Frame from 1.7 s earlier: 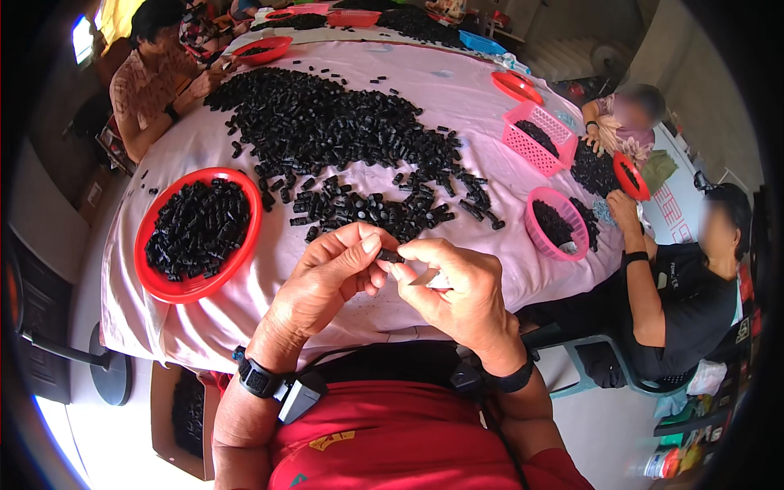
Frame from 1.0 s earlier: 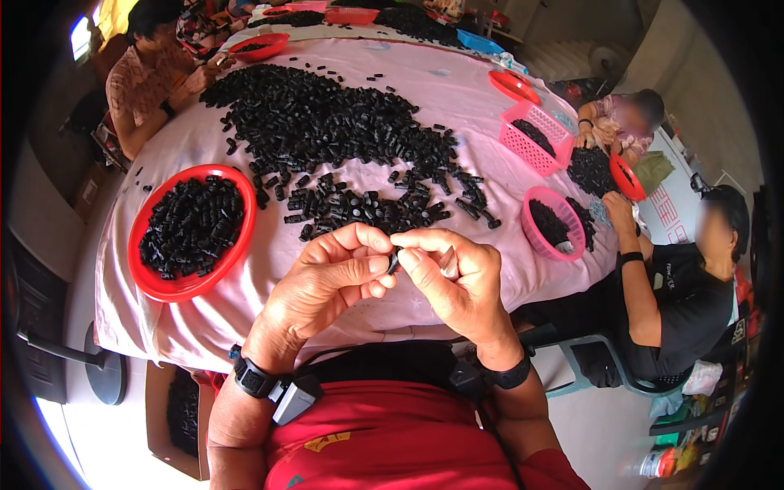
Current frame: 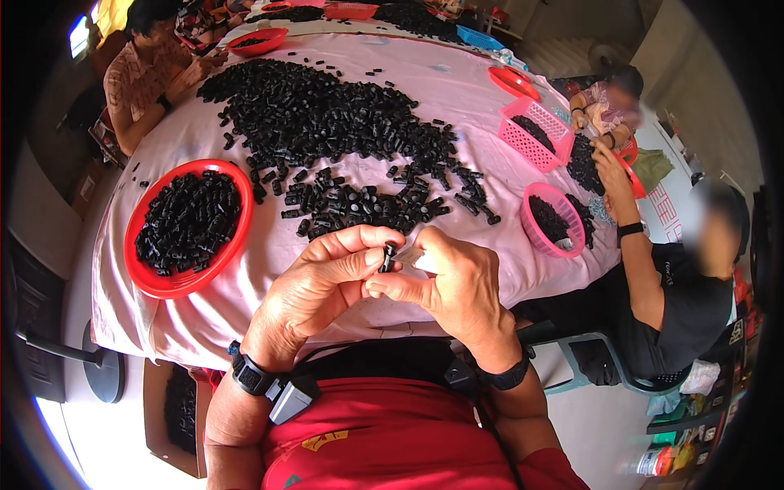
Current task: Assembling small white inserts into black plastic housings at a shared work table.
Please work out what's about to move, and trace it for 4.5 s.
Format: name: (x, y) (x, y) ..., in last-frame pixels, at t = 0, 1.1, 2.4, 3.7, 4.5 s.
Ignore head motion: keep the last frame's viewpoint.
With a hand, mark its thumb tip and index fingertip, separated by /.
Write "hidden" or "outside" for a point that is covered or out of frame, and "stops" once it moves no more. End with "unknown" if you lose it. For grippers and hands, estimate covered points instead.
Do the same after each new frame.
right hand: (374, 285)/(420, 260) (376, 282)/(418, 261) (375, 282)/(415, 264) (377, 285)/(414, 256) (378, 279)/(407, 250)

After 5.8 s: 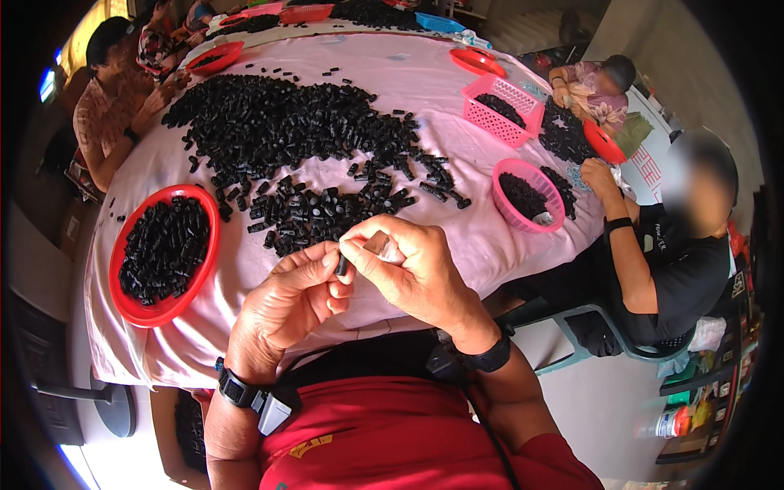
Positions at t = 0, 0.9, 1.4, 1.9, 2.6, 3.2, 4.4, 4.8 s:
small blade with white wrapped handle: (387, 250) (390, 219) (389, 257) (386, 260) (406, 222) (378, 236) (382, 257) (380, 259)
black plastic housing: (342, 262) (320, 240) (326, 245) (338, 263) (168, 206) hidden hidden hidden
black plastic housing: hidden hidden hidden hidden hidden (304, 262) (335, 256) (342, 262)
left hand: (328, 253)/(350, 250) (307, 234)/(323, 222) (310, 239)/(335, 221) (322, 255)/(348, 237) (160, 209)/(170, 202) (287, 233)/(306, 232) (318, 247)/(343, 240) (326, 254)/(352, 248)
right hand: (349, 254)/(345, 246) (368, 225)/(386, 225) (342, 289)/(371, 256) (337, 298)/(375, 259) (384, 229)/(410, 228) (365, 245)/(375, 225) (335, 283)/(372, 252) (336, 288)/(374, 254)

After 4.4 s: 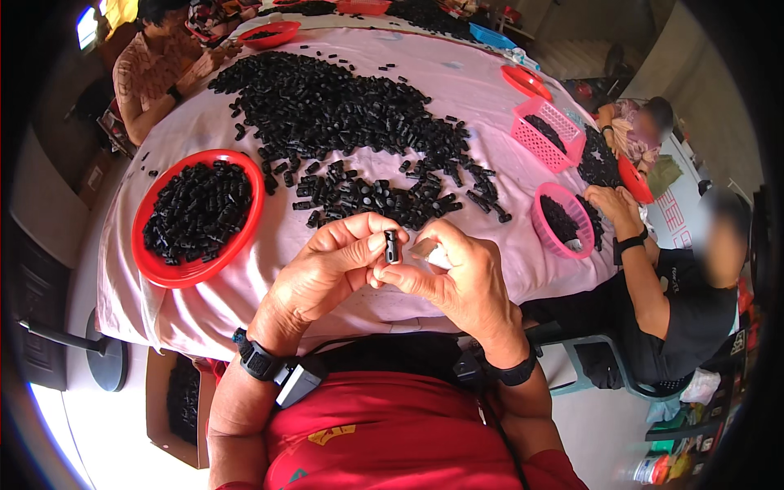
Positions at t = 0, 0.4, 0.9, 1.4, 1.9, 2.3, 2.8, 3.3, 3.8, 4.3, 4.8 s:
small blade with white wrapped handle: (435, 255) (432, 257) (431, 258) (431, 258) (430, 258) (417, 261) (424, 246) (387, 196) (415, 192) (411, 196) (410, 198)
black plastic housing: (392, 246) (397, 253) (398, 254) (398, 254) (400, 253) (398, 252) (404, 252) (380, 205) hidden hidden hidden
left hand: (378, 235)/(402, 232) (387, 243)/(410, 242) (392, 244)/(414, 243) (394, 244)/(415, 243) (395, 242)/(416, 242) (395, 240)/(414, 243) (399, 245)/(413, 242) (373, 205)/(378, 202) (406, 204)/(409, 196) (399, 213)/(402, 203) (396, 216)/(399, 207)
right hand: (387, 273)/(424, 249) (386, 278)/(426, 251) (383, 281)/(434, 258) (383, 282)/(433, 258) (381, 283)/(430, 257) (380, 283)/(428, 261) (427, 215)/(415, 224) (367, 283)/(375, 264) (320, 391)/(328, 374) (317, 404)/(328, 385) (306, 423)/(319, 403)

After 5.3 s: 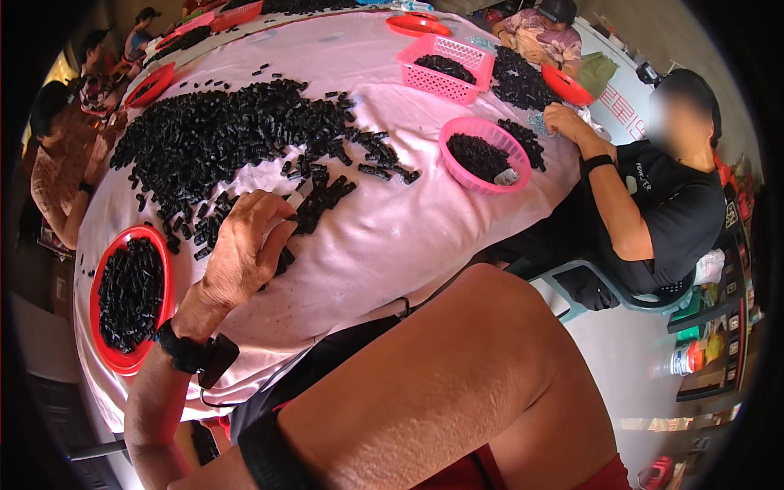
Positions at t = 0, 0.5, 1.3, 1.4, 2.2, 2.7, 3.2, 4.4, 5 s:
small blade with white wrapped handle: (290, 205) (285, 211) (258, 229) (249, 239) (275, 276) (286, 279) (304, 290) (322, 277) (304, 240)
black plastic housing: hidden hidden (254, 227) (240, 238) (228, 280) (245, 287) (259, 299) (262, 269) (260, 263)
left hand: (286, 231)/(285, 218) (279, 236)/(280, 225) (249, 219)/(264, 219) (227, 230)/(253, 227) (208, 276)/(244, 250) (223, 279)/(261, 256) (240, 291)/(275, 272) (236, 269)/(259, 258) (234, 262)/(250, 262)
right hand: (234, 487)/(239, 466) outside/(246, 480) outside (231, 386)/(252, 368) (268, 258)/(260, 258) (272, 298)/(277, 284) (262, 332)/(287, 284) (278, 284)/(280, 260) (263, 240)/(270, 243)

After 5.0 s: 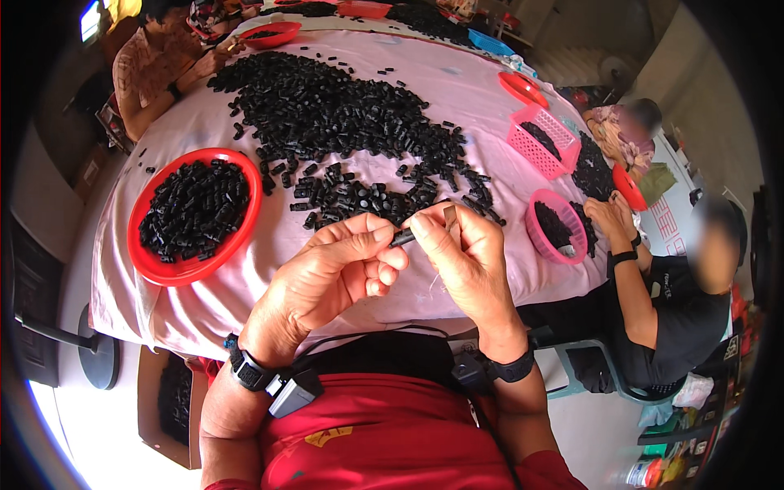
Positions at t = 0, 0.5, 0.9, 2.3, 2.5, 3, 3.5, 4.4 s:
small blade with white wrapped handle: (450, 235) (458, 249) (455, 255) (427, 264) (428, 265) (426, 267) (432, 269) (424, 267)
black plastic housing: (402, 238) (406, 249) (403, 260) stops
left hand: (378, 227)/(390, 233) (385, 237)/(400, 237) (392, 249)/(413, 242) stops
right hand: (418, 221)/(413, 226) (422, 245)/(413, 229) (418, 254)/(409, 237) (384, 283)/(419, 254) (384, 284)/(419, 253) (382, 288)/(423, 264) (380, 294)/(429, 265) (379, 288)/(419, 259)

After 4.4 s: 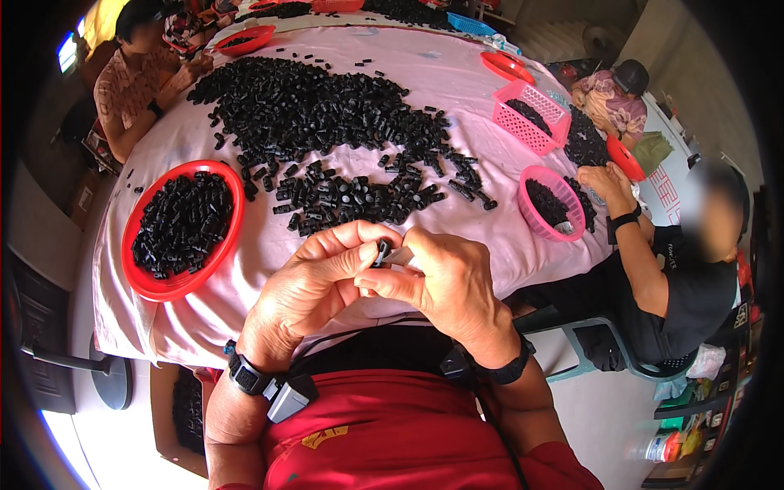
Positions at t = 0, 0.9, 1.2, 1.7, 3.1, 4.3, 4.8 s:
small blade with white wrapped handle: (407, 258) (444, 252) (434, 267) (422, 261) (422, 261) (403, 226) (423, 249)
black plastic housing: (382, 252) (386, 235) (377, 237) (372, 244) (356, 213) hidden hidden
black plastic housing: hidden hidden hidden hidden hidden (324, 225) (379, 237)
left hand: (369, 247)/(394, 233) (360, 234)/(387, 220) (359, 236)/(379, 221) (355, 234)/(381, 228) (345, 206)/(366, 209) (320, 234)/(318, 222) (353, 239)/(373, 222)
right hand: (361, 284)/(402, 250) (399, 246)/(395, 231) (388, 256)/(395, 238) (372, 275)/(404, 252) (376, 268)/(409, 255) (403, 229)/(409, 233) (390, 247)/(393, 229)

